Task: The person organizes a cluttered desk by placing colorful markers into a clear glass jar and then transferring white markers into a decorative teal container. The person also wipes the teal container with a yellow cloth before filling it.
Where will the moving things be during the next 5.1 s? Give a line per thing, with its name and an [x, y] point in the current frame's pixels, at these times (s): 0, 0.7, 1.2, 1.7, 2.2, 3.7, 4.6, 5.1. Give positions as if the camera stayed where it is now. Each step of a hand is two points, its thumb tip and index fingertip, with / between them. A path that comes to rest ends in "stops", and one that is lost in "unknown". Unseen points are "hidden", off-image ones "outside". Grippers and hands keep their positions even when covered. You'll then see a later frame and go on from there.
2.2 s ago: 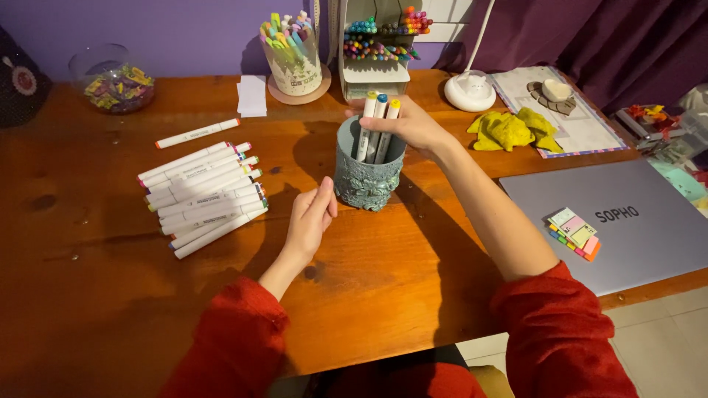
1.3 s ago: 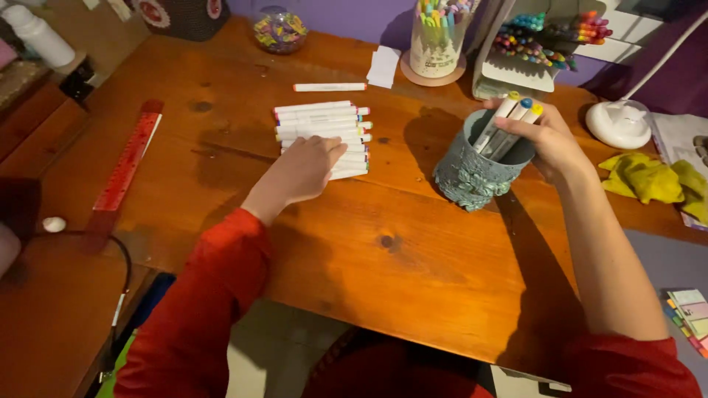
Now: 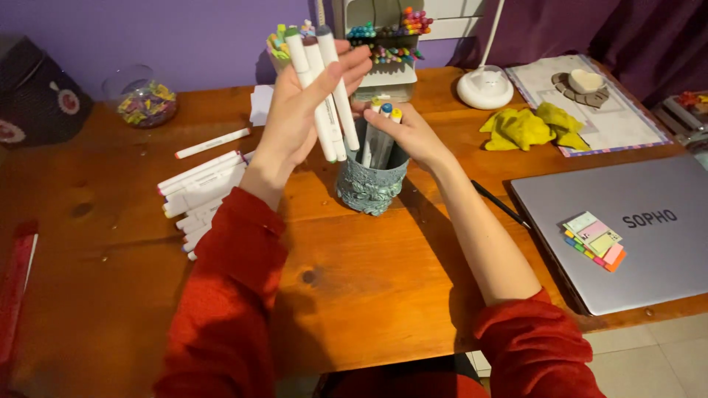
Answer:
three white markers (yellow, blue, yellow caps): [379, 135] [381, 132] [381, 134] [380, 134] [381, 133] [366, 135] stops
three white markers (green, brown, gray caps): [323, 94] [316, 76] [345, 87] [351, 121] [352, 131] [340, 135] stops
three white markers (yellow, tan, blue caps): [205, 193] [205, 193] [205, 193] [205, 193] [205, 193] [205, 193] [218, 181] [207, 183]
left hand: [341, 66]/[350, 43] [319, 39]/[329, 16] [359, 62]/[364, 37] [373, 111]/[372, 90] [363, 130]/[360, 76] [355, 127]/[343, 96] [227, 196]/[217, 175] [217, 193]/[213, 179]
right hand: [365, 113]/[352, 107] [367, 112]/[354, 107] [366, 109]/[357, 111] [361, 125]/[363, 122] [359, 134]/[365, 120] [335, 145]/[341, 124] [325, 141]/[334, 121] [325, 143]/[332, 120]

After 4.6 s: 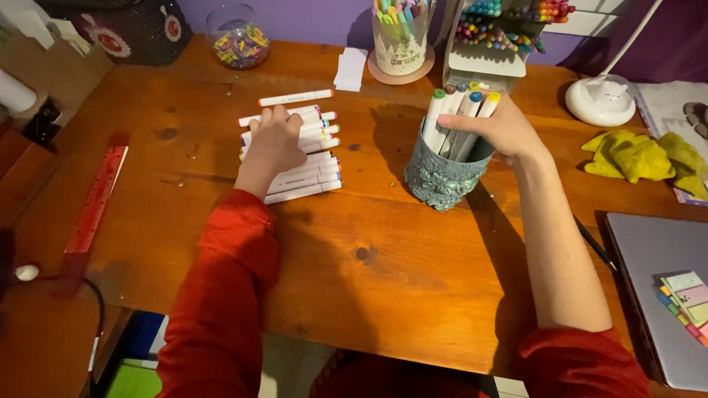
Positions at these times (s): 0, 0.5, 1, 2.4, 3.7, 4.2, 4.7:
three white markers (yellow, blue, yellow caps): [470, 125] [471, 125] [470, 125] [489, 126] [485, 120] stops
three white markers (green, brown, gray caps): [441, 117] [442, 118] [440, 119] [473, 109] hidden hidden hidden
three white markers (yellow, tan, blue caps): [293, 138] [282, 138] [330, 78] [466, 117] [449, 120] [448, 121] [441, 121]
left hand: [296, 154]/[292, 132] [287, 149]/[286, 134] [369, 69]/[371, 14] [470, 125]/[483, 75] [432, 144]/[421, 78] [312, 203]/[312, 173] [310, 202]/[315, 182]
right hand: [424, 124]/[438, 103] [424, 125]/[436, 102] [436, 125]/[438, 106] [460, 127]/[462, 110] [436, 135]/[445, 103] stops

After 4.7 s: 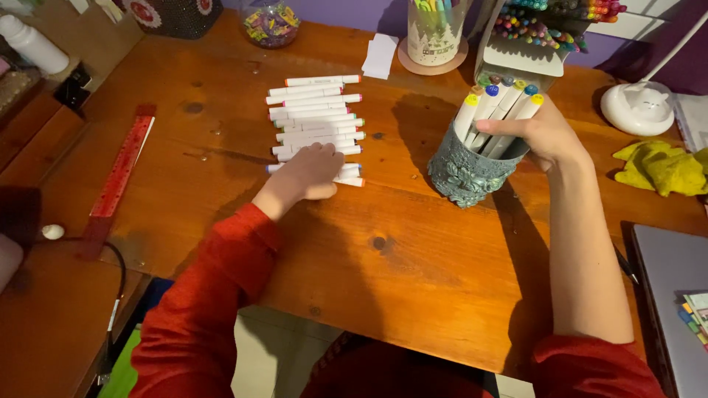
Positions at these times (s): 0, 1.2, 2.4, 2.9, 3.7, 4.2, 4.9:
three white markers (yellow, tan, blue caps): [476, 115] [489, 114] [494, 115] [484, 110] [482, 107] [484, 112] hidden
three white markers (orange, blue, gray caps): [316, 174] [625, 53] [564, 117] [480, 124] [464, 123] [485, 125] hidden
four white markers (green, red, black, purple caps): [317, 142] [317, 142] [317, 142] [317, 142] [316, 141] [334, 107] [510, 53]
left hand: [328, 189]/[334, 169] [533, 71]/[534, 40] [498, 121]/[522, 80] [375, 106]/[380, 93] [320, 170]/[319, 135] [344, 130]/[337, 113] [550, 61]/[546, 36]
right hand: [466, 134]/[478, 96] [475, 139]/[485, 104] [478, 137]/[487, 111] [473, 138]/[478, 103] [469, 135]/[472, 110] [464, 142]/[473, 108] [468, 138]/[477, 107]

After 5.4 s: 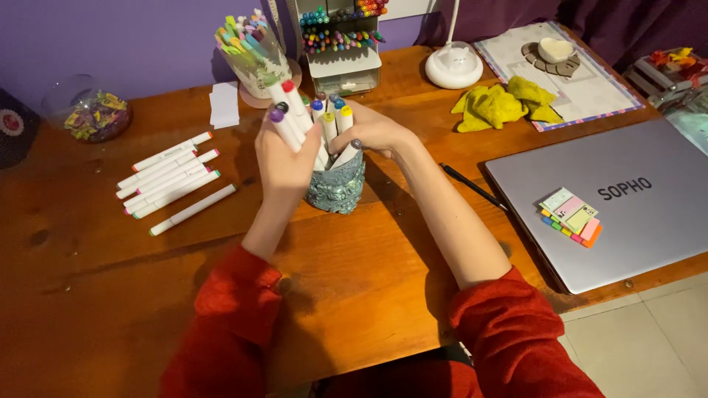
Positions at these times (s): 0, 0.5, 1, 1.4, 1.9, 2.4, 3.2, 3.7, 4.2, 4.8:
four white markers (green, red, black, purple caps): [294, 118] [298, 124] [298, 131] [304, 134] [310, 139] [315, 146] [299, 147] stops
four white markers (green, teal, pink, black caps): [177, 193] [177, 193] [177, 193] [177, 193] [177, 193] [177, 193] [177, 193] [177, 193] [183, 191] [223, 160]
left hand: [316, 124]/[295, 105] [320, 138]/[291, 99] [310, 119]/[289, 77] [316, 128]/[268, 73] [323, 125]/[309, 95] [334, 146]/[345, 148] [186, 124]/[199, 105] [192, 220]/[170, 191] [184, 203]/[186, 194] [236, 156]/[229, 133]
right hand: [324, 158]/[313, 119] [314, 145]/[308, 105] [314, 117]/[302, 87] [317, 121]/[302, 92] [316, 117]/[300, 97] [318, 111]/[300, 103] [298, 144]/[287, 111] [297, 142]/[283, 111] [295, 143]/[281, 113] [293, 148]/[281, 112]

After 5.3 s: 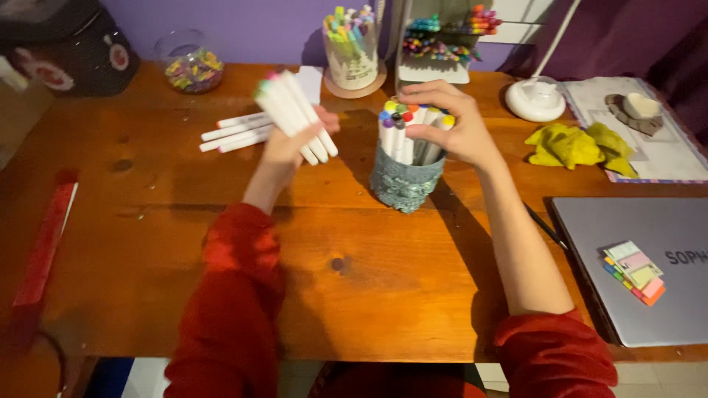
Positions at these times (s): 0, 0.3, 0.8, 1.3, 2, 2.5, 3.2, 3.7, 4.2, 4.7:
four white markers (green, teal, pink, black caps): [297, 117] [343, 94] [424, 121] [422, 118] [421, 138] stops
four white markers (orange, pink, red, gray caps): [238, 133] [238, 133] [238, 133] [238, 133] [238, 133] [238, 133] [238, 133] [255, 127] [248, 131] [315, 67]
left hand: [319, 123]/[322, 110] [393, 98]/[370, 72] [447, 113]/[431, 82] [441, 129]/[429, 101] [445, 135]/[424, 112] [443, 170]/[429, 83] [407, 160]/[396, 73] [256, 146]/[244, 100] [245, 138]/[247, 131] [351, 101]/[346, 59]
right hand: [403, 135]/[403, 101] [449, 92]/[411, 97] [446, 102]/[425, 100] [466, 91]/[444, 61] [453, 111]/[434, 103] [454, 115]/[441, 104] [452, 111]/[429, 93] [450, 105]/[434, 74] [454, 101]/[442, 70] [474, 95]/[468, 67]

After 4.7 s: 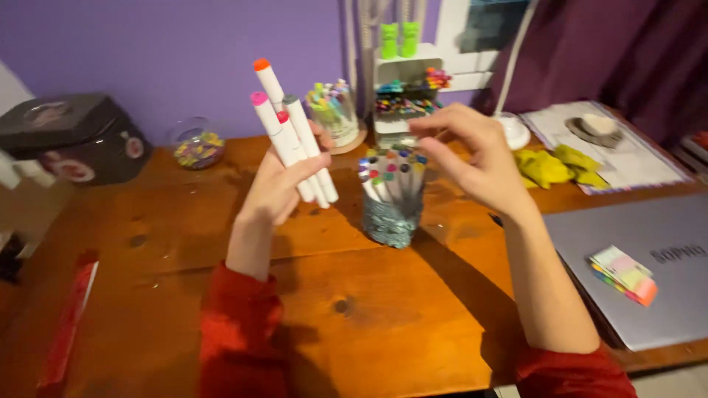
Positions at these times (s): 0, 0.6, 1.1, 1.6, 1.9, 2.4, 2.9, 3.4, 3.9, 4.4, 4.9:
four white markers (orange, pink, red, gray caps): [295, 138] [405, 144] [420, 164] [410, 176] [416, 178] [394, 174] [399, 179] [393, 181] [398, 181] [417, 182] [417, 182]
left hand: [327, 161]/[319, 129] [437, 152]/[432, 134] [431, 173]/[424, 148] [430, 194]/[399, 129] [405, 199]/[400, 175] [372, 192]/[387, 140] [387, 183]/[392, 180] [368, 175]/[373, 138] [388, 194]/[382, 143] [420, 221]/[385, 152] [419, 220]/[395, 146]
right hand: [417, 144]/[409, 125] [416, 173]/[426, 154] [416, 191]/[425, 179] [415, 197]/[426, 192] [413, 200]/[406, 161] [400, 170]/[389, 131] [393, 173]/[402, 140] [377, 170]/[392, 155] [415, 168]/[394, 152] [416, 170]/[407, 150] [440, 166]/[434, 143]

